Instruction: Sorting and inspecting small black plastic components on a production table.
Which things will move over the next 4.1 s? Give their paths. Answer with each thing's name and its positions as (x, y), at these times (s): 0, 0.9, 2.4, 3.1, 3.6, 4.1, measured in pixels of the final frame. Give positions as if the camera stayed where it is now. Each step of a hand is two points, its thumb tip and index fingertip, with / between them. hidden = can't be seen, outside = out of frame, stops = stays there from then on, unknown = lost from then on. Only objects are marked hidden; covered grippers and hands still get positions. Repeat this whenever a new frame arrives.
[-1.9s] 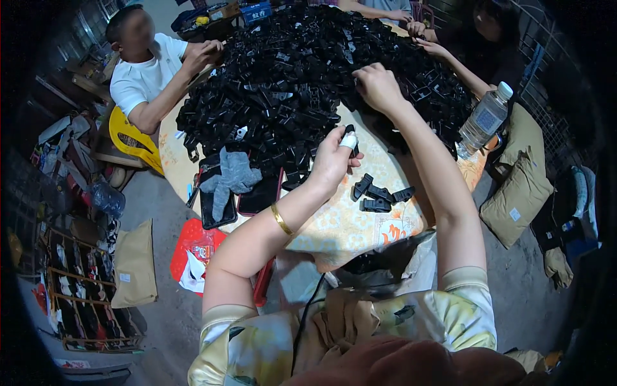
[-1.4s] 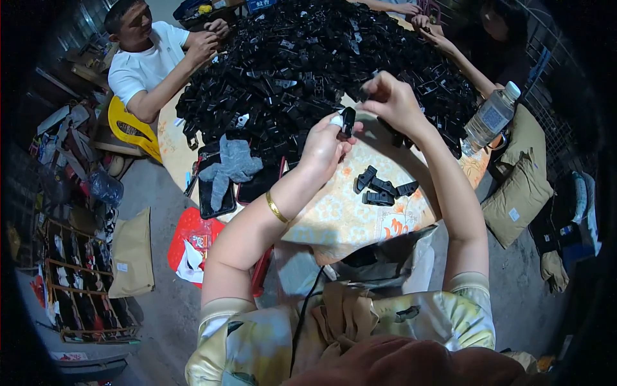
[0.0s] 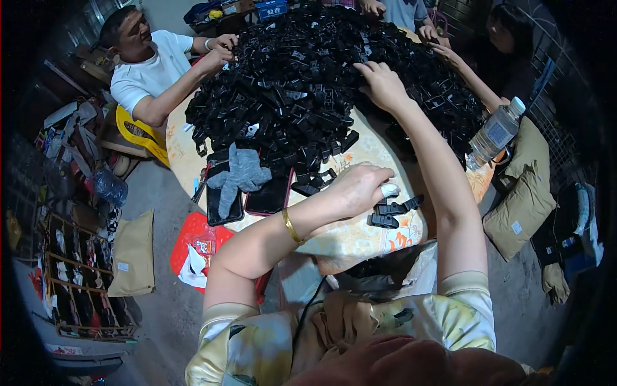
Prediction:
black plastic buckle: hidden (362, 131) (381, 163) (384, 183) stops
left hand: (390, 191)/(389, 180) (352, 147)/(348, 125) (376, 168)/(376, 143) (351, 157)/(357, 139) (358, 164)/(364, 158) (349, 127)/(352, 120)
right hand: (363, 86)/(360, 68) (375, 134)/(369, 122) (381, 118)/(379, 104) (368, 129)/(367, 118) (342, 99)/(328, 86) (386, 119)/(377, 111)

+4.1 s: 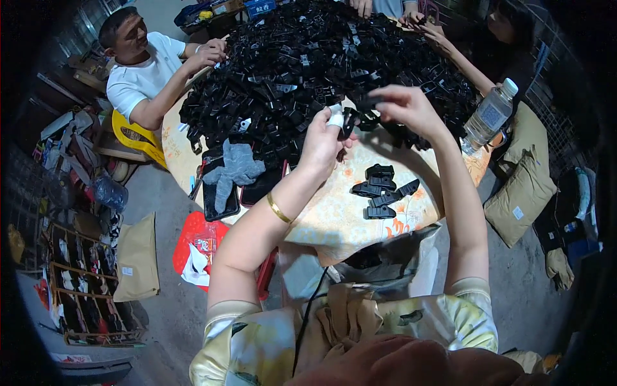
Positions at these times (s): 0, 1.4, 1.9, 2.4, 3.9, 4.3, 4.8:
black plastic buckle: (347, 124) (367, 201) stops
black plastic buckle: hidden hidden (344, 120) (354, 132) (372, 135) (380, 167) (380, 169)
left hand: (344, 117)/(347, 110) (384, 170)/(383, 162) (349, 121)/(343, 109) (353, 129)/(344, 113) (367, 144)/(371, 130) (372, 150)/(372, 142) (366, 130)/(361, 117)
right hand: (380, 108)/(371, 100) (370, 132)/(374, 119) (370, 122)/(362, 116) (318, 98)/(325, 85) (377, 113)/(371, 100) (366, 120)/(367, 103) (354, 94)/(345, 81)

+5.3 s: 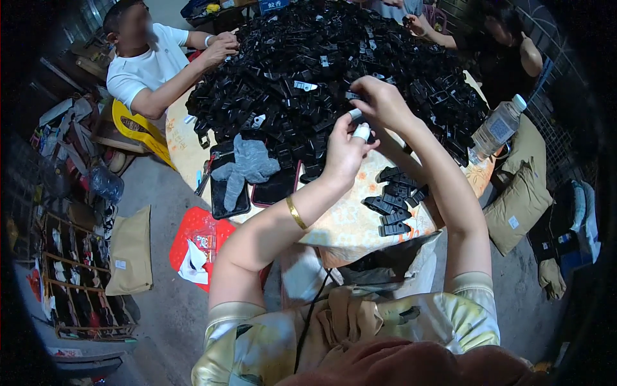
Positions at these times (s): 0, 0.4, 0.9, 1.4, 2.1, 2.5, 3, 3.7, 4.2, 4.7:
black plastic buckle: (364, 133) (368, 120) (366, 132) (365, 137) (374, 136) (372, 135) (373, 144) hidden hidden hidden
left hand: (366, 128)/(363, 112) (361, 119)/(363, 107) (354, 123)/(365, 123) (362, 120)/(371, 130) (373, 127)/(378, 139) (355, 107)/(376, 121) (379, 147)/(382, 143) (331, 195)/(323, 153) (373, 144)/(371, 112) (370, 146)/(378, 128)
right hand: (358, 104)/(357, 91) (380, 121)/(382, 115) (388, 136)/(383, 131) (386, 140)/(380, 131) (386, 142)/(381, 108) (390, 139)/(387, 101) (400, 146)/(383, 106) (358, 157)/(358, 144) (392, 131)/(394, 128) (390, 115)/(385, 100)

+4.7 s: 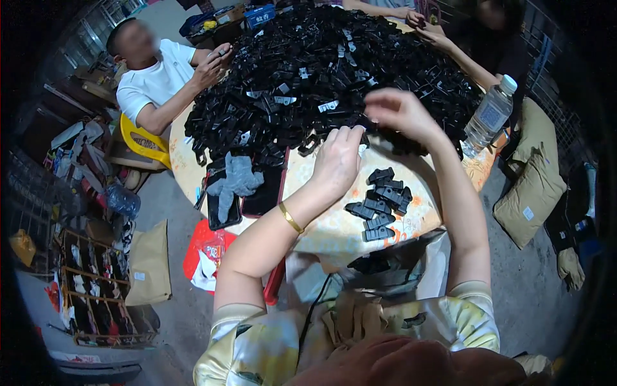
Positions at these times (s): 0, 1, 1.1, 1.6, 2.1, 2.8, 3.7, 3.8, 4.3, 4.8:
black plastic buckle: hidden hidden hidden (362, 137) (364, 123) (360, 122) (382, 170) stops
left hand: (354, 151)/(359, 131) (372, 169)/(378, 138) (371, 162)/(373, 134) (364, 130)/(368, 123) (361, 135)/(354, 116) (361, 130)/(355, 112) (372, 161)/(373, 154) (360, 154)/(362, 142) (357, 158)/(357, 148) (344, 119)/(358, 116)
right hand: (371, 116)/(367, 102) (345, 74)/(349, 59) (348, 82)/(349, 66) (372, 109)/(371, 92) (377, 123)/(372, 103) (369, 131)/(367, 104) (378, 135)/(380, 128) (376, 136)/(379, 128) (368, 133)/(357, 117) (374, 130)/(372, 109)

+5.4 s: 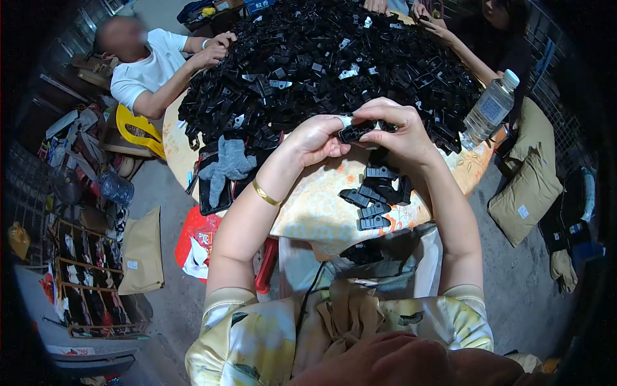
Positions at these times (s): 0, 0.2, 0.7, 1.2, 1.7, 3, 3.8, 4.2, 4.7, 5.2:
black plastic buckle: (357, 130) (356, 130) (353, 126) (361, 169) (361, 169) hidden hidden hidden hidden hidden
black plastic buckle: hidden hidden hidden hidden (352, 124) (368, 171) (362, 171) stops
left hand: (344, 118)/(354, 124) (346, 115)/(358, 122) (358, 132)/(364, 126) (337, 136)/(338, 121) (342, 130)/(344, 121) (371, 180)/(376, 170) (333, 108)/(340, 96) (338, 109)/(341, 99) (340, 109)/(348, 102) (338, 108)/(343, 100)
right hand: (366, 138)/(356, 116) (365, 137)/(355, 113) (379, 125)/(368, 97) (369, 98)/(362, 87) (359, 126)/(352, 112) (372, 96)/(380, 92) (364, 91)/(365, 75) (357, 114)/(355, 100) stops

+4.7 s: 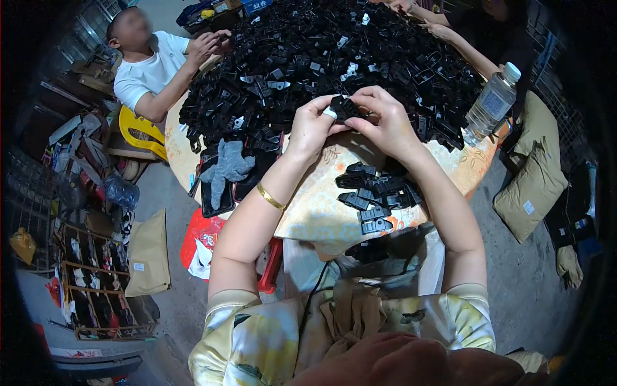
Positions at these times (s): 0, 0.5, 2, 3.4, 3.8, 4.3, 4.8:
black plastic buckle: (343, 108) (340, 109) (335, 185) stops
black plastic buckle: hidden hidden hidden (345, 104) (346, 104) (345, 114) (393, 166)
left hand: (338, 107)/(346, 101) (336, 107)/(341, 98) (344, 132)/(342, 124) (351, 111)/(345, 94) (347, 113)/(343, 91) (352, 121)/(352, 91) (346, 124)/(338, 97)
right hand: (353, 118)/(352, 100) (354, 115)/(353, 97) (374, 128)/(366, 112) (358, 116)/(353, 97) (364, 109)/(362, 85) (358, 125)/(350, 97) (371, 106)/(375, 95)

